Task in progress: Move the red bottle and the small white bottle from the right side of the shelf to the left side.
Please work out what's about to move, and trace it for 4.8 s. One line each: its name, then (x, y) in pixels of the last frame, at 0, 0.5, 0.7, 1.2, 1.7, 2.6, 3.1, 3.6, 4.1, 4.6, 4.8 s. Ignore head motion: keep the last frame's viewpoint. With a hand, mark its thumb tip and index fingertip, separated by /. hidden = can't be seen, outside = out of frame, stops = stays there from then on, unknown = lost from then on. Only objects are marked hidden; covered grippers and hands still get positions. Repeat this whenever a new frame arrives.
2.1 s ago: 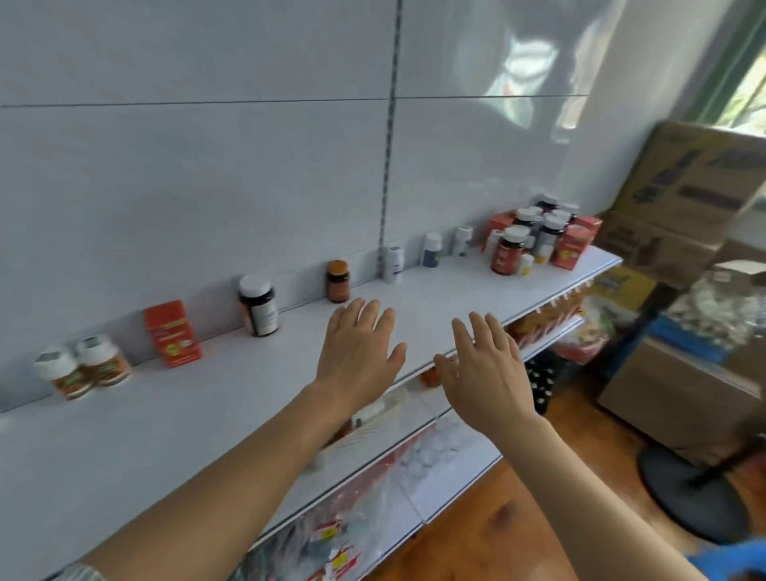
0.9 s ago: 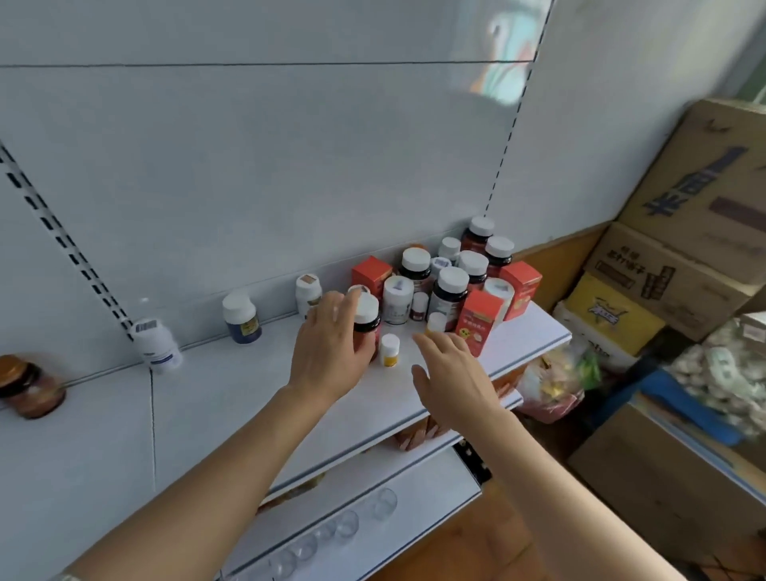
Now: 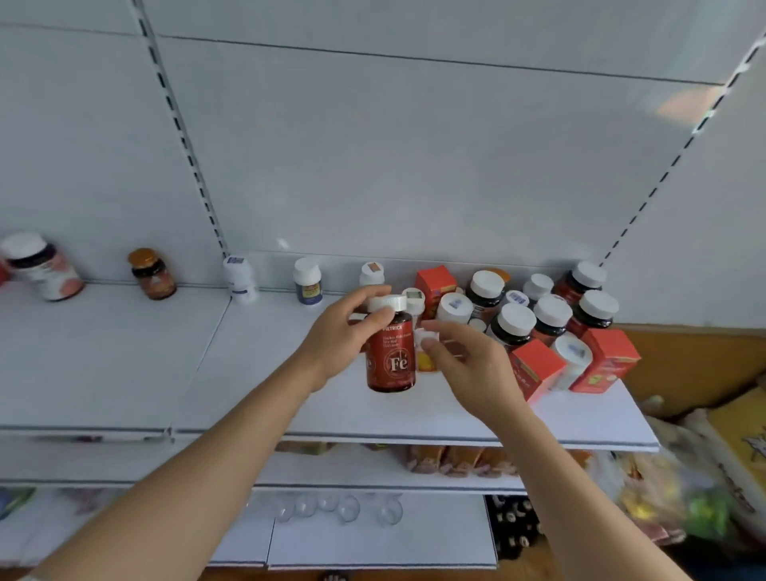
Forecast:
red Fe bottle with white cap: (390, 347) (290, 363) (204, 375) outside outside outside outside outside outside outside outside
small white bottle with yellow label: (425, 352) (332, 360) (244, 366) outside outside outside outside outside outside outside outside
left hand: (390, 307)/(393, 289) (277, 316)/(276, 298) (171, 328)/(173, 308) outside outside outside outside outside outside outside outside
right hand: (427, 340)/(423, 325) (332, 334)/(323, 327) (237, 340)/(229, 333) outside outside outside outside outside outside outside outside

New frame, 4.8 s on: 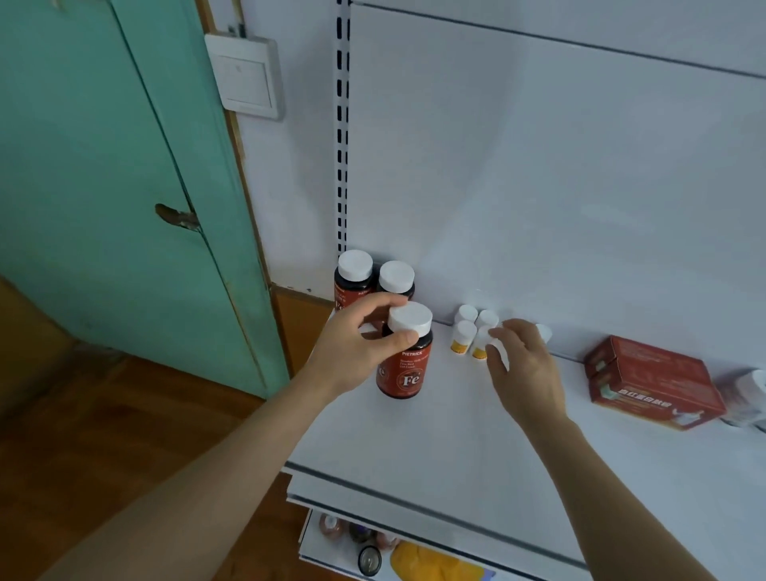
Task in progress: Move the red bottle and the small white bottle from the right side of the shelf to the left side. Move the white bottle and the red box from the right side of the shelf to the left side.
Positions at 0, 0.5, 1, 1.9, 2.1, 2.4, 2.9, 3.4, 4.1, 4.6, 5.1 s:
red Fe bottle with white cap: (405, 352) (348, 322) (345, 321) (336, 315) stops
left hand: (413, 331)/(406, 300) (346, 316)/(346, 277) (338, 310)/(349, 280) (520, 385)/(507, 329) (711, 486)/(695, 405) outside outside outside outside outside outside
right hand: (493, 351)/(494, 335) (422, 348)/(425, 327) (416, 346)/(421, 322) (581, 439)/(619, 398) outside outside outside unknown

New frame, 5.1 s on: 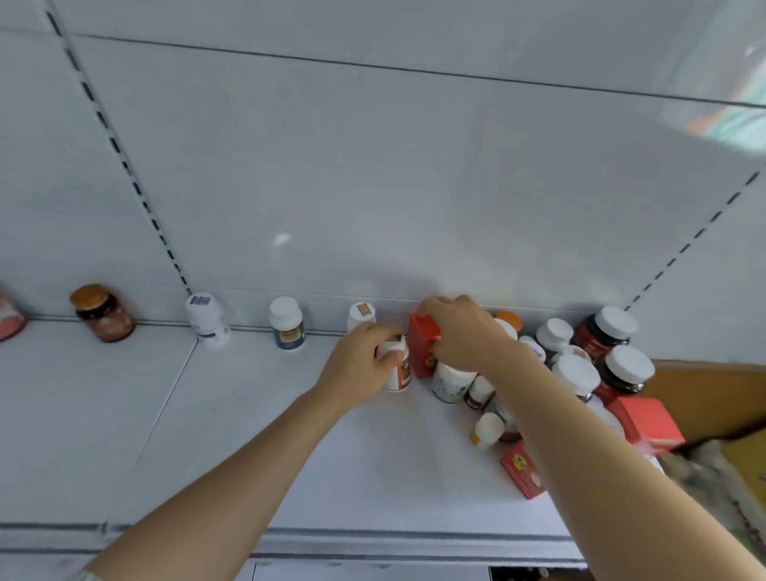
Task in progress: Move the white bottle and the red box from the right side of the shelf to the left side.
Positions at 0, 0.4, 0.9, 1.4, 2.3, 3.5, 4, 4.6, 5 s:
white bottle with orange and green label: (395, 363) (375, 336) (306, 319) (244, 344) outside outside outside outside outside
red box with yellow duck: (423, 343) (421, 313) (368, 320) (293, 345) outside outside outside outside outside
left hand: (398, 351)/(406, 332) (365, 314)/(366, 290) (291, 288)/(306, 272) (231, 314)/(244, 295) outside outside outside outside outside
right hand: (440, 340)/(420, 313) (419, 303)/(415, 273) (359, 278)/(359, 266) (273, 304)/(281, 288) outside outside outside outside outside

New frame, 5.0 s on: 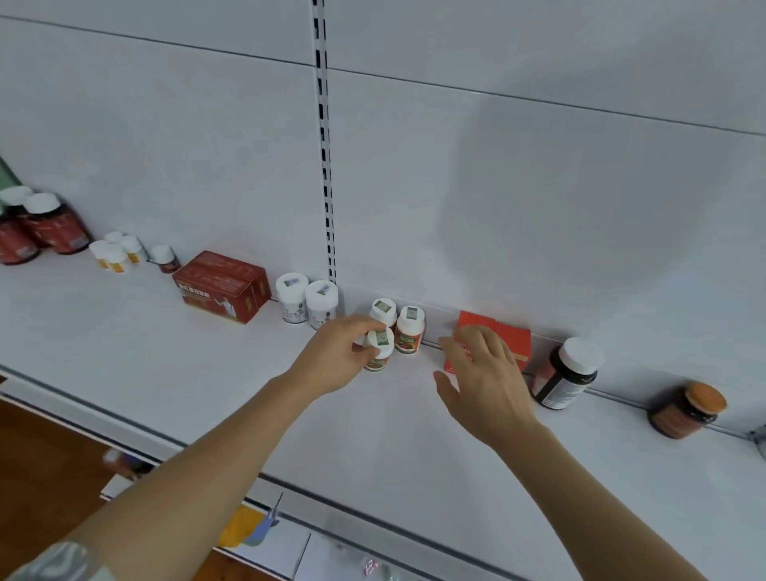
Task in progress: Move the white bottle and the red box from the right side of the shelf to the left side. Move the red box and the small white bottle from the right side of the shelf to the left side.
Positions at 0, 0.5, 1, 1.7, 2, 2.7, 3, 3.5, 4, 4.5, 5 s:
left hand: (373, 348)/(384, 327) (373, 346)/(380, 326) (378, 345)/(381, 317) outside outside outside outside outside outside outside outside
right hand: (444, 375)/(449, 347) (432, 377)/(444, 347) (441, 381)/(457, 345) outside outside outside outside outside outside outside outside

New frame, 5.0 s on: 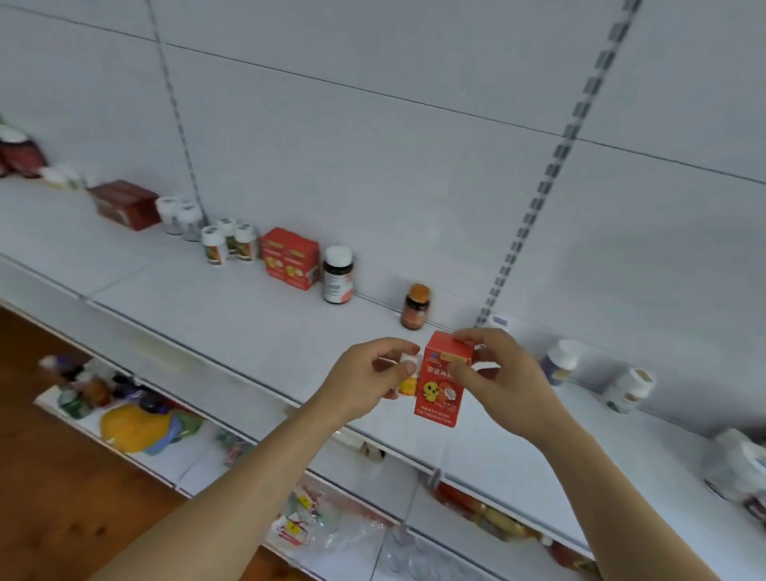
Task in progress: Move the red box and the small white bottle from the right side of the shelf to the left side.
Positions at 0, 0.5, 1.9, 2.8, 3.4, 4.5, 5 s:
red box with yellow duck: (442, 380) (298, 295) (275, 277) (291, 273) stops
small white bottle with yellow label: (408, 376) (263, 296) (218, 256) (85, 225) outside (35, 184) (38, 182)
left hand: (413, 361)/(418, 351) (260, 288)/(264, 274) (213, 246)/(222, 236) (78, 217)/(87, 206) outside (25, 184)/(39, 175) (30, 184)/(41, 174)
right hand: (453, 362)/(455, 338) (295, 279)/(295, 256) (265, 274)/(273, 251) (142, 245)/(157, 226) (37, 204)/(49, 188) (32, 189)/(50, 175) (31, 187)/(52, 176)

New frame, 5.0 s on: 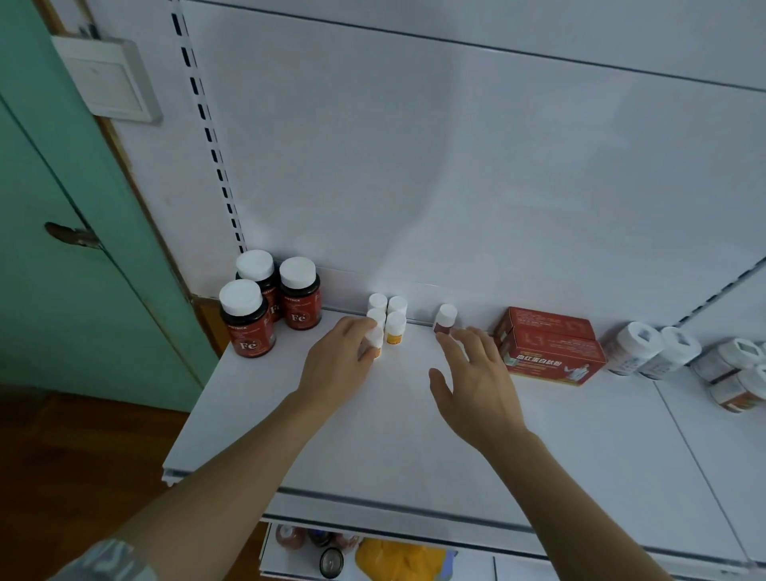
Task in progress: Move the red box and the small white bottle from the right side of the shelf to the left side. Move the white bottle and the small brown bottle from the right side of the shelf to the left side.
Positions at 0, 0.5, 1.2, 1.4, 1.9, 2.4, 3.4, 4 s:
left hand: (371, 349)/(372, 325) (377, 357)/(374, 326) (684, 470)/(671, 407) outside outside outside outside outside
right hand: (436, 370)/(445, 337) (444, 380)/(455, 345) (719, 516)/(745, 475) outside outside outside outside outside

